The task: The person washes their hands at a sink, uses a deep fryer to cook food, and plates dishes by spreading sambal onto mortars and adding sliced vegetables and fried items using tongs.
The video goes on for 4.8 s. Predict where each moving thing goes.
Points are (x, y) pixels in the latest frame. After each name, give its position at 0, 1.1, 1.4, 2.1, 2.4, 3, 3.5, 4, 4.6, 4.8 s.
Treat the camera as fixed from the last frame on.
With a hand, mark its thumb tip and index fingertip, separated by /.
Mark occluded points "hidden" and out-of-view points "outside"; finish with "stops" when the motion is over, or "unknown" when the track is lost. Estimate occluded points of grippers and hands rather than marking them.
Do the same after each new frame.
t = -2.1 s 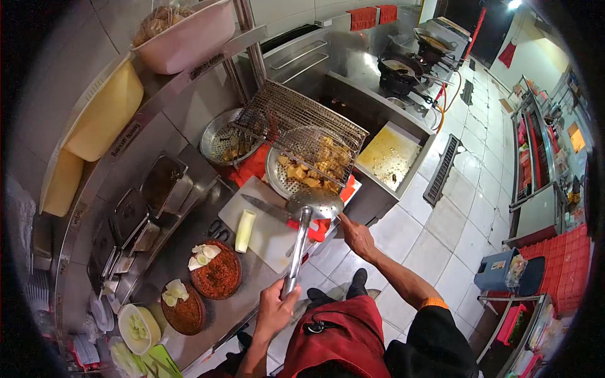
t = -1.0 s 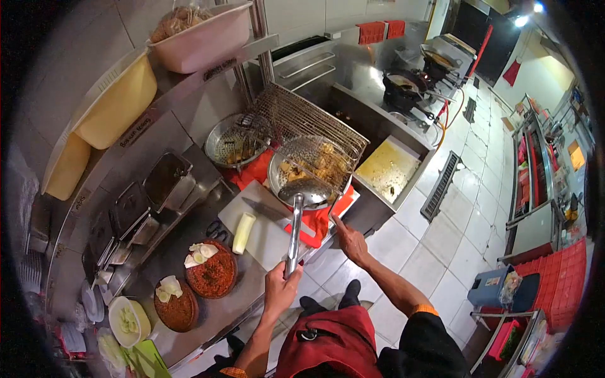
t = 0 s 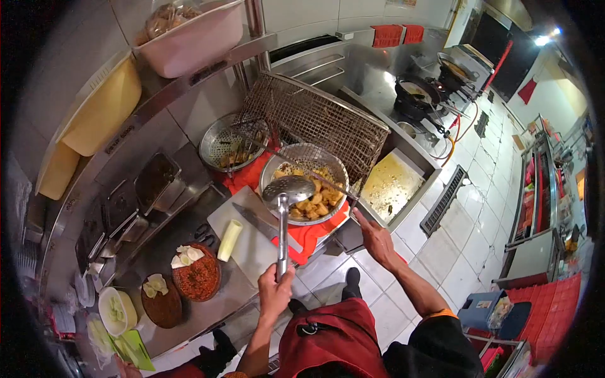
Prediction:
perforated metal skimmer: (284, 210) (379, 96) (384, 113) hidden hidden (385, 121) stops
wire fryer basket with red handle: (317, 128) (371, 111) (363, 104) stops
metal tongs: hidden hidden hidden (215, 155) (241, 166) (320, 201) (296, 230) (313, 214) (316, 228) (311, 196)
clay mortar with red sambal: (197, 272) (197, 272) (197, 272) (193, 273) (191, 268) (190, 270) (265, 251) (260, 252) (253, 246) (250, 248)
left hand: (292, 269)/(292, 274) (389, 130)/(380, 138) (384, 108)/(373, 113) (184, 299)/(190, 295) (176, 288)/(184, 278) (173, 297)/(179, 287) (232, 271)/(241, 265) (227, 270)/(238, 263) (221, 267)/(231, 257) (217, 269)/(229, 260)
right hand: (366, 232)/(358, 211) (440, 93)/(429, 104) (442, 145)/(439, 153) (218, 159)/(223, 158) (247, 154)/(250, 155) (340, 211)/(336, 192) (318, 236)/(308, 218) (326, 223)/(323, 210) (330, 231)/(322, 214) (325, 205)/(321, 191)

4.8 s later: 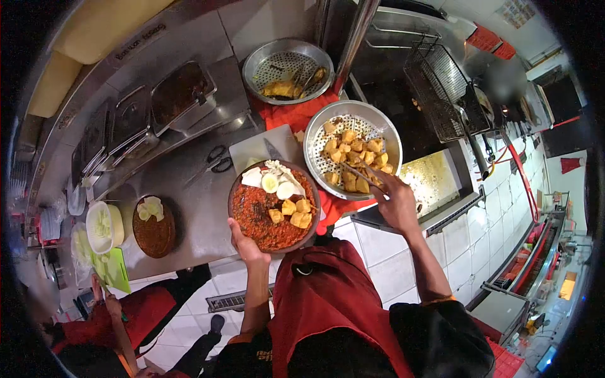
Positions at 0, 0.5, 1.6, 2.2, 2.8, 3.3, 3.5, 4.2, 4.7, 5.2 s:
metal tongs: (364, 175) (370, 169) (345, 148) (353, 130) (375, 132) (351, 170) (335, 191) (361, 146) (366, 174) (323, 208)
clay mortar with red sambal: (274, 207) (280, 209) (285, 210) (290, 206) (290, 206) (294, 202) (297, 201) (285, 198) (274, 192) (278, 192)
left hand: (229, 220)/(244, 209) (236, 218)/(251, 209) (240, 217)/(255, 207) (244, 211)/(258, 200) (243, 209)/(259, 200) (248, 204)/(264, 196) (248, 202)/(263, 195) (241, 206)/(256, 194) (231, 205)/(245, 193) (236, 206)/(250, 194)
right hand: (375, 192)/(377, 174) (374, 188)/(374, 171) (362, 156)/(360, 143) (365, 140)/(365, 129) (384, 144)/(386, 132) (371, 176)/(365, 164) (354, 199)/(345, 185) (375, 152)/(372, 141) (380, 182)/(376, 169) (343, 216)/(336, 198)

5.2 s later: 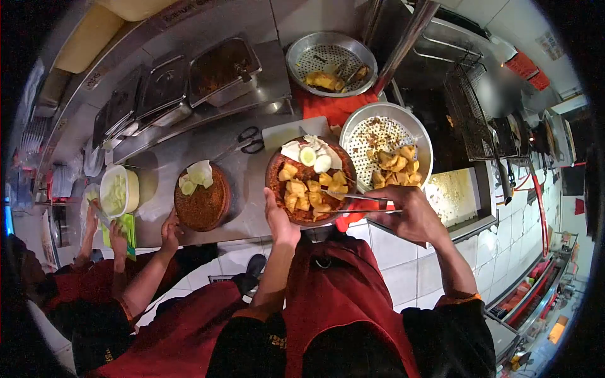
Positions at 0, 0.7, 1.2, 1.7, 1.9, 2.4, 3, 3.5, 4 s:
metal tongs: (357, 204) (433, 173) (433, 177) (347, 207) (371, 199) (408, 151) (431, 177) (443, 190) (395, 204)
clay mortar with red sambal: (310, 181) (359, 156) (344, 163) (344, 192) (337, 188) (389, 163) (389, 160) (389, 159) (404, 158)
left hand: (266, 189)/(281, 180) (259, 190)/(275, 179) (262, 188)/(276, 180) (289, 183)/(306, 175) (285, 183)/(303, 176) (268, 188)/(284, 179) (271, 182)/(287, 173) (277, 180)/(294, 172) (277, 181)/(294, 173)
right hand: (375, 216)/(372, 197) (444, 192)/(446, 178) (448, 190)/(449, 183) (361, 221)/(362, 200) (395, 216)/(397, 200) (419, 162)/(423, 155) (444, 198)/(446, 185) (459, 203)/(459, 191) (407, 213)/(409, 194)

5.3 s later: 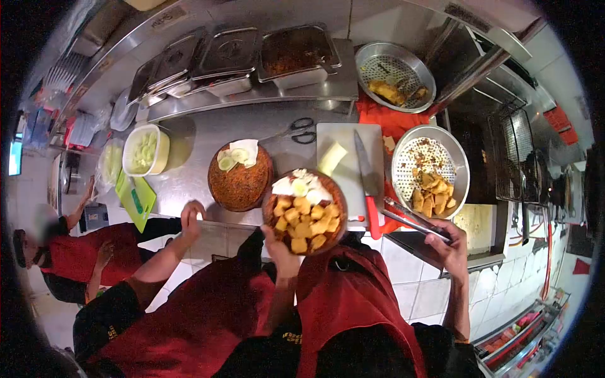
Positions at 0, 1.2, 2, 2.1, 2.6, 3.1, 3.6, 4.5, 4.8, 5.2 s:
metal tongs: (416, 220) (453, 195) (290, 171) (256, 178) (439, 217) (446, 212) (424, 211) (374, 196) (425, 199) (411, 220)
clay mortar with red sambal: (304, 212) (254, 197) (118, 308) (118, 308) hidden hidden hidden hidden hidden hidden
clay mortar with orange-brown sambal: (240, 176) (240, 176) (222, 180) (217, 188) (240, 187) (378, 213) (361, 213) (335, 210) (336, 215) (347, 220)
left hand: (265, 224)/(279, 210) (228, 218)/(231, 209) (236, 196)/(228, 192) (236, 202)/(229, 198) (232, 211)/(227, 201) (293, 210)/(290, 195) (301, 208)/(296, 192) (307, 208)/(300, 192) (300, 211)/(293, 195) (290, 212)/(286, 198)
right hand: (426, 236)/(428, 223) (463, 210)/(465, 194) (310, 179)/(311, 167) (274, 187)/(275, 172) (435, 230)/(443, 217) (449, 224)/(453, 215) (436, 238)/(442, 223) (386, 219)/(393, 201) (435, 227)/(442, 213) (416, 240)/(424, 228)

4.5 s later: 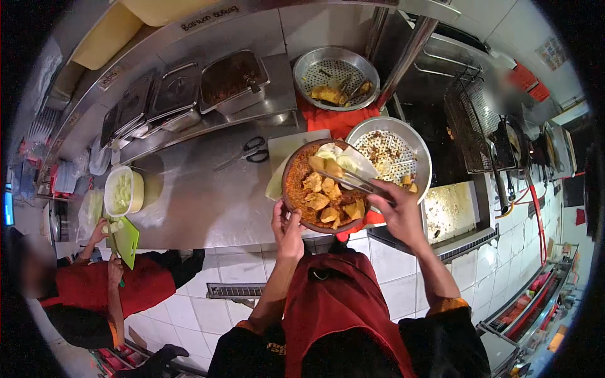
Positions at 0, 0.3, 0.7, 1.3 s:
metal tongs: (357, 181) (405, 175) (397, 203) (392, 199)
clay mortar with orange-brown sambal: (328, 186) (323, 190) (313, 193) (319, 191)
left hand: (297, 211)/(288, 198) (290, 216)/(281, 203) (281, 218)/(275, 206) (288, 216)/(280, 205)
right hand: (374, 199)/(376, 182) (420, 197)/(423, 184) (407, 220)/(411, 207) (407, 220)/(410, 206)

